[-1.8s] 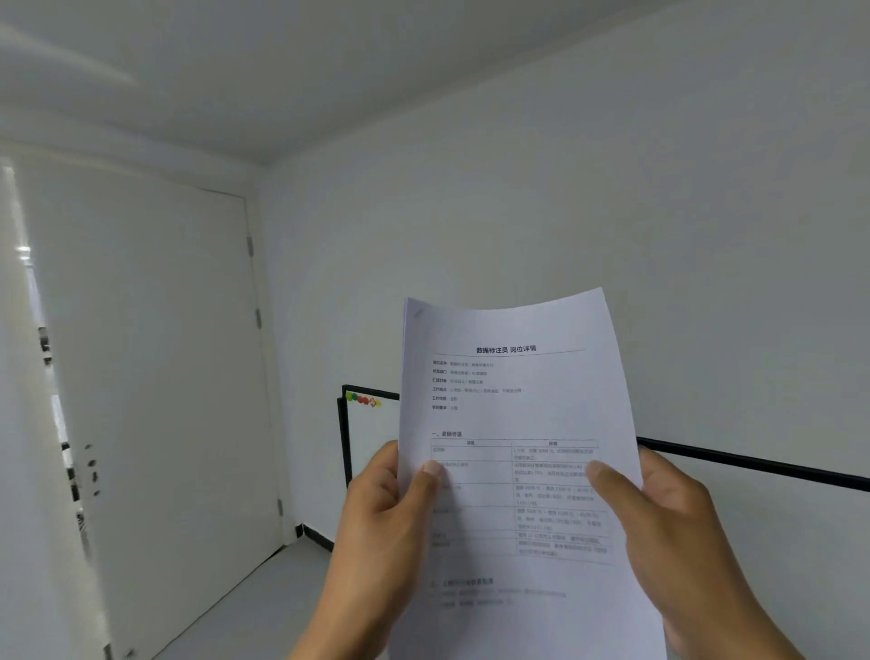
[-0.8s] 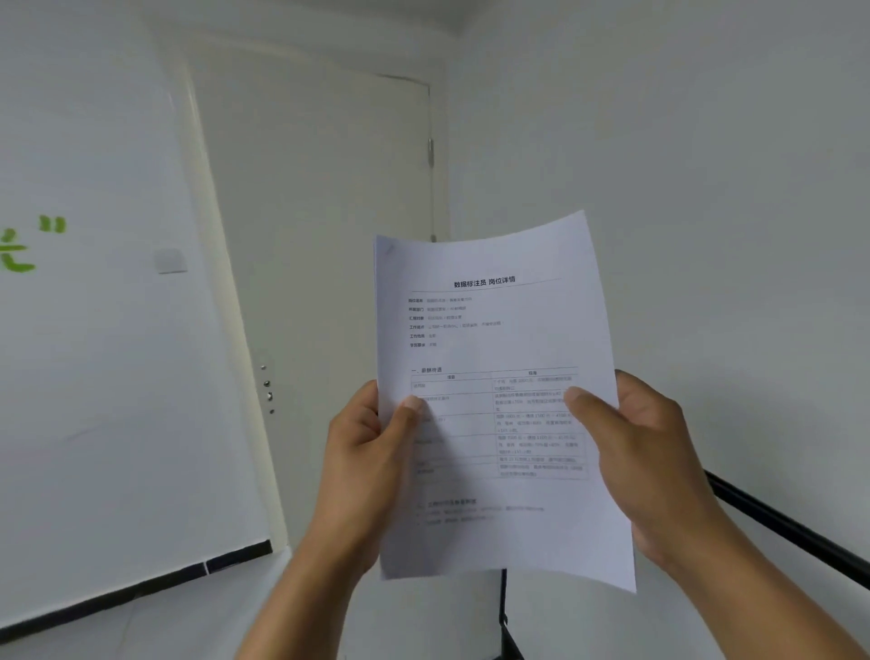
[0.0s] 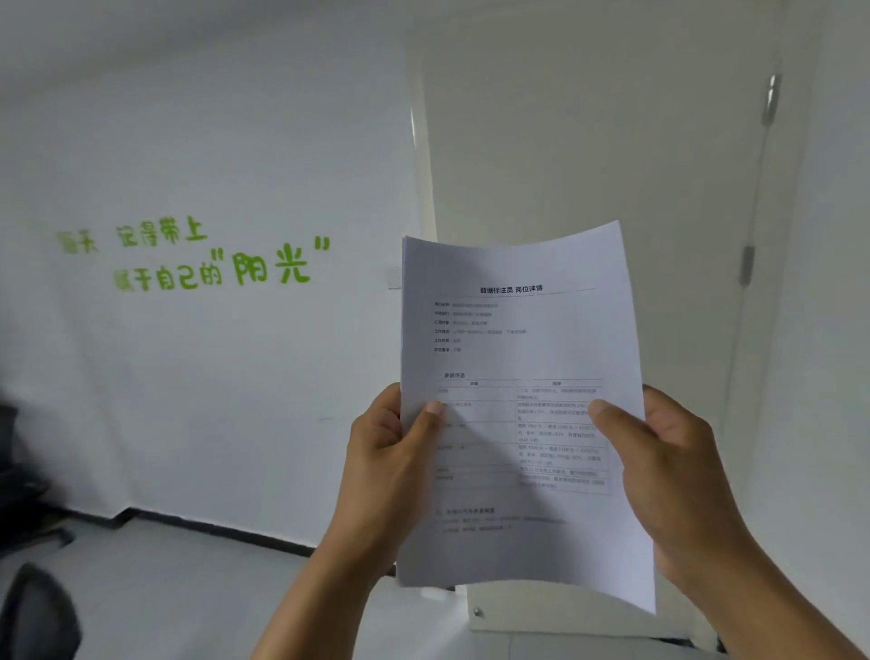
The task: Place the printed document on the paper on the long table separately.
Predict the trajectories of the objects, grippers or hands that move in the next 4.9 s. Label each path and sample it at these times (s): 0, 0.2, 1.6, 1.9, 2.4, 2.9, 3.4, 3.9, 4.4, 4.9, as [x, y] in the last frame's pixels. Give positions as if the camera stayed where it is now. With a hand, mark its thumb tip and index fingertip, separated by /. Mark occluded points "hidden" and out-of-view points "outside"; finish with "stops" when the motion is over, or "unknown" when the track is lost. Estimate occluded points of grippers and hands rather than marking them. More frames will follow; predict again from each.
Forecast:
printed document: [522, 414] [477, 380] [221, 329] [155, 342] [64, 336] [3, 342] outside outside outside outside
left hand: [431, 406]/[452, 403] [404, 376]/[421, 372] [183, 342]/[189, 334] [115, 359]/[119, 353] [20, 355]/[27, 349] outside outside outside outside outside
right hand: [600, 407]/[580, 401] [535, 369]/[522, 371] [243, 326]/[236, 325] [176, 338]/[169, 338] [87, 333]/[79, 335] [11, 345]/[5, 346] outside outside outside outside

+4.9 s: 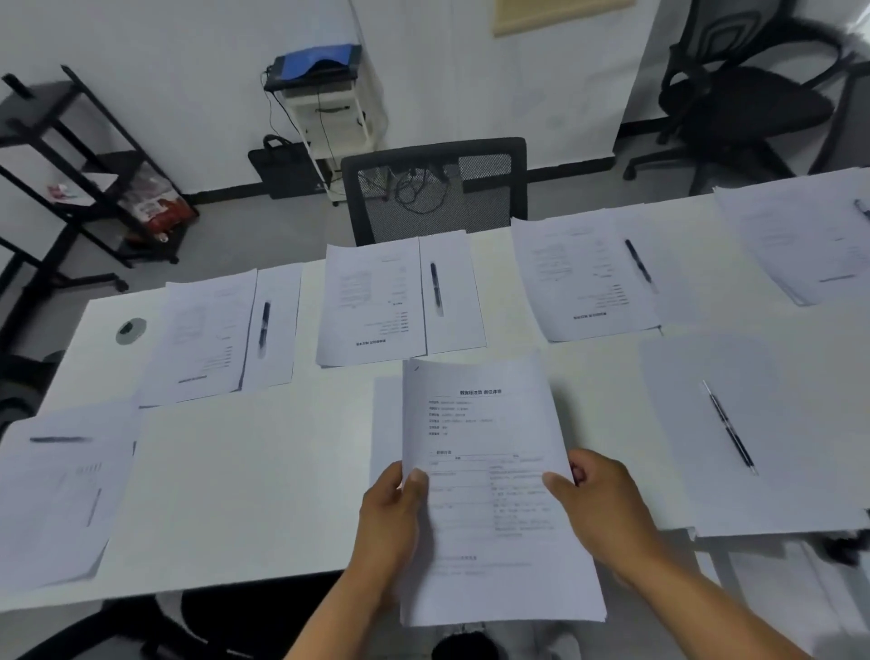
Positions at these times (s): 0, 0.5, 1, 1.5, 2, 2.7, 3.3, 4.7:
printed document: [492, 484] [488, 483] [530, 468] [530, 468] [547, 464] [482, 460] stops
printed document: hidden [394, 440] [396, 480] [401, 475] [426, 477] [489, 448] [719, 446] [783, 432]
left hand: [418, 474]/[437, 478] [396, 473]/[418, 472] [345, 479]/[365, 477] [332, 473]/[352, 471] [355, 471]/[375, 471] [413, 427]/[433, 433] [624, 422]/[644, 427] [660, 434]/[667, 446]
right hand: [549, 474]/[550, 490] [539, 462]/[544, 463] [575, 450]/[577, 454] [571, 456]/[575, 459] [565, 451]/[574, 454] [559, 431]/[579, 452] [798, 427]/[862, 455] [838, 410]/outside

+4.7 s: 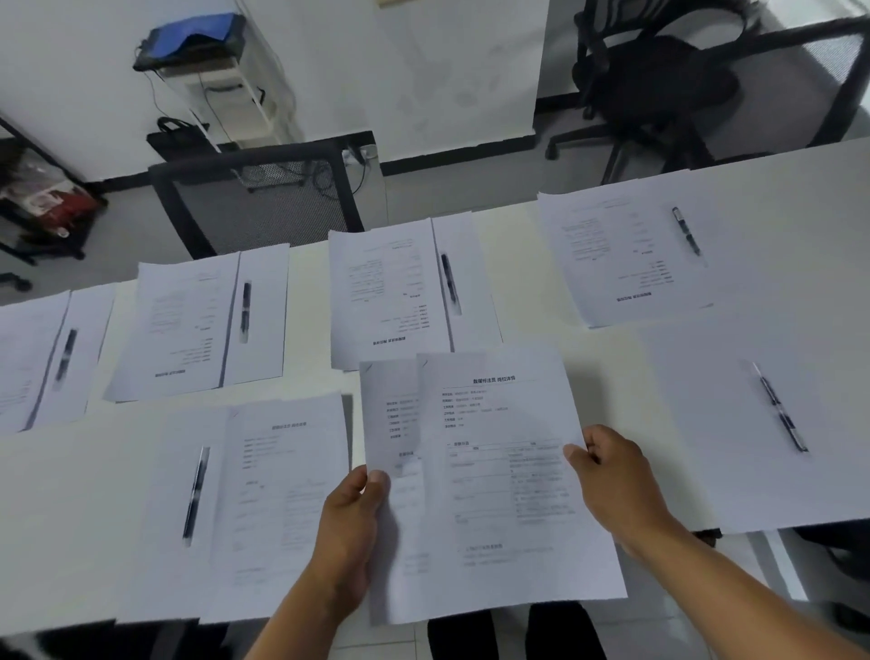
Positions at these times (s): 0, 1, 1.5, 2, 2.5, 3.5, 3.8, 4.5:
printed document: [514, 472] [587, 460] [585, 459] [563, 453] stops
printed document: [394, 476] [424, 486] [439, 483] [466, 463] [520, 432] [816, 411] outside [867, 416]
left hand: [386, 481]/[399, 491] [363, 485]/[377, 495] [373, 482]/[390, 490] [392, 458]/[412, 462] [439, 415]/[462, 423] [760, 397]/[777, 405] [811, 399]/[805, 420] [799, 397]/[796, 409]
right hand: [572, 447]/[593, 470] [647, 440]/[663, 459] [641, 436]/[652, 455] [590, 429]/[589, 436] [592, 426]/[640, 447] outside outside outside

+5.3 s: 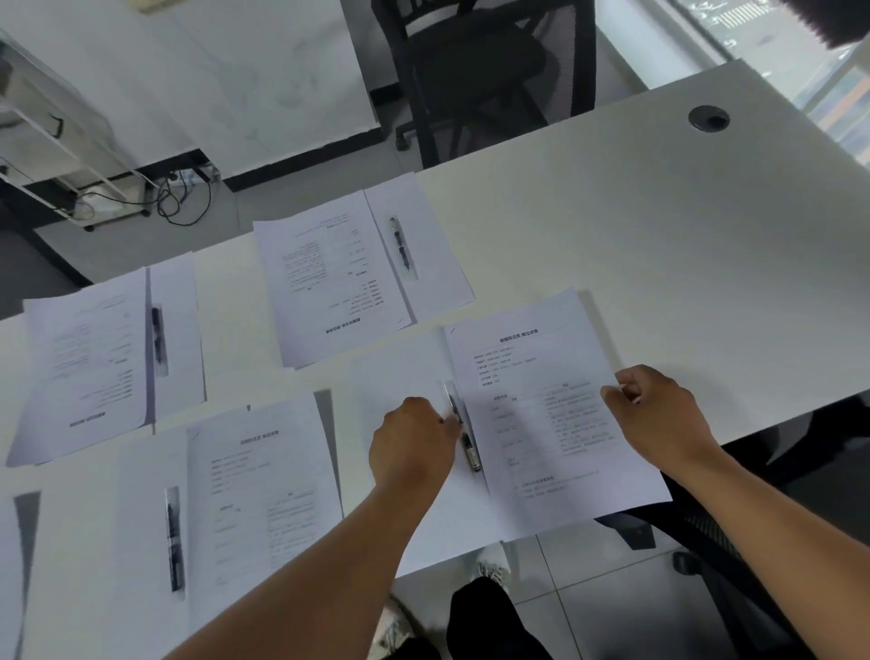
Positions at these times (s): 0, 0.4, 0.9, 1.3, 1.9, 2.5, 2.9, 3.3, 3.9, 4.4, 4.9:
printed document: [551, 412] [548, 388] stops
left hand: [445, 421]/[433, 444] [388, 448]/[379, 474] [391, 509]/[381, 485] [418, 497]/[408, 450] [441, 503]/[430, 417] [442, 498]/[435, 416] [444, 497]/[438, 414] [447, 497]/[440, 414] [447, 500]/[436, 415] [422, 524]/[400, 436] [330, 551]/[304, 463]
right hand: [608, 386]/[613, 384] [583, 427]/[600, 391] [552, 512]/[568, 442] [565, 474]/[566, 407] [559, 471]/[552, 395] [568, 459]/[559, 386] [576, 455]/[566, 382] [576, 454]/[564, 380] [572, 455]/[564, 380] [496, 493]/[480, 417] [392, 515]/[377, 433]

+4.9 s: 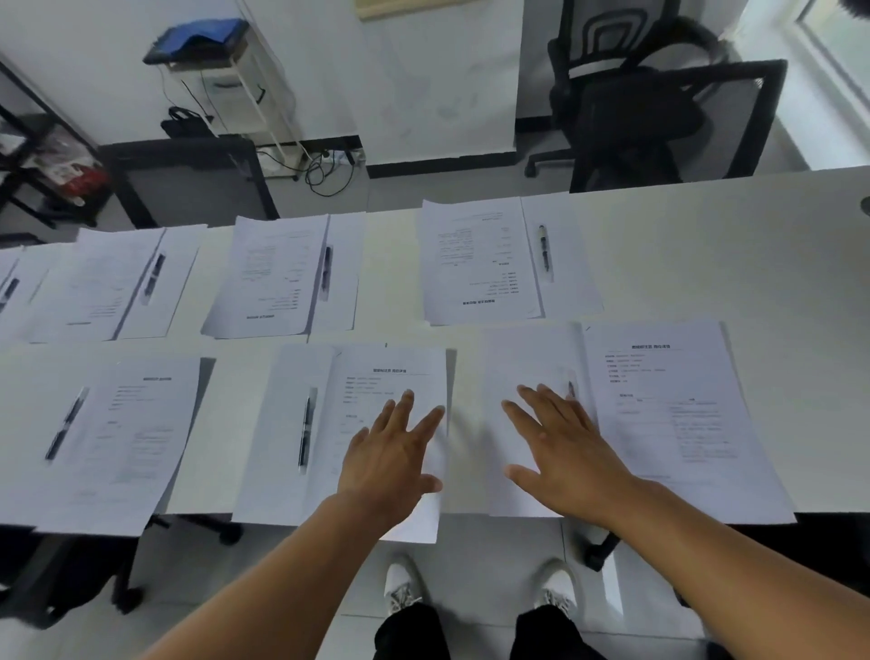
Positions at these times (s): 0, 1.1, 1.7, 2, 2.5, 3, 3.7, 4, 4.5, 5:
left hand: [442, 473]/[439, 396] [288, 452]/[299, 385] [280, 478]/[299, 392] [275, 491]/[294, 404] [269, 490]/[286, 402] [269, 488]/[285, 399] [267, 487]/[284, 401] [249, 488]/[262, 398] [209, 499]/[204, 414] [100, 529]/[92, 440]
right hand: [506, 459]/[508, 391] [361, 447]/[377, 387] [349, 473]/[368, 402] [354, 484]/[371, 413] [352, 475]/[368, 403] [350, 469]/[365, 399] [350, 473]/[366, 403] [333, 477]/[350, 406] [266, 478]/[284, 410] [130, 515]/[142, 434]

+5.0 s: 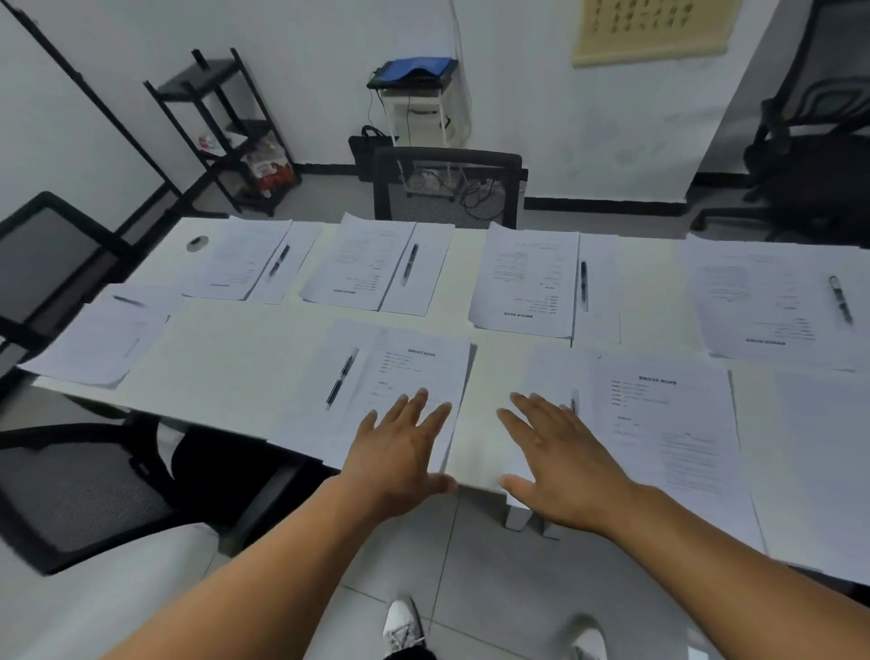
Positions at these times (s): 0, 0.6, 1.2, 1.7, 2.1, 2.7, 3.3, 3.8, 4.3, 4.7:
printed document: [412, 381] [412, 381] [412, 381] [401, 402] [406, 407] [413, 404] [409, 399] stops
left hand: [457, 475]/[447, 392] [321, 461]/[329, 386] [305, 435]/[317, 374] [303, 431]/[329, 371] [310, 422]/[334, 363] [311, 425]/[332, 372] [309, 420]/[331, 369] [307, 416]/[330, 365] stops
right hand: [500, 468]/[501, 397] [350, 456]/[367, 394] [369, 428]/[390, 379] [368, 436]/[409, 400] [373, 436]/[409, 397] [386, 441]/[413, 398] [385, 437]/[410, 392] [381, 430]/[406, 387] stops

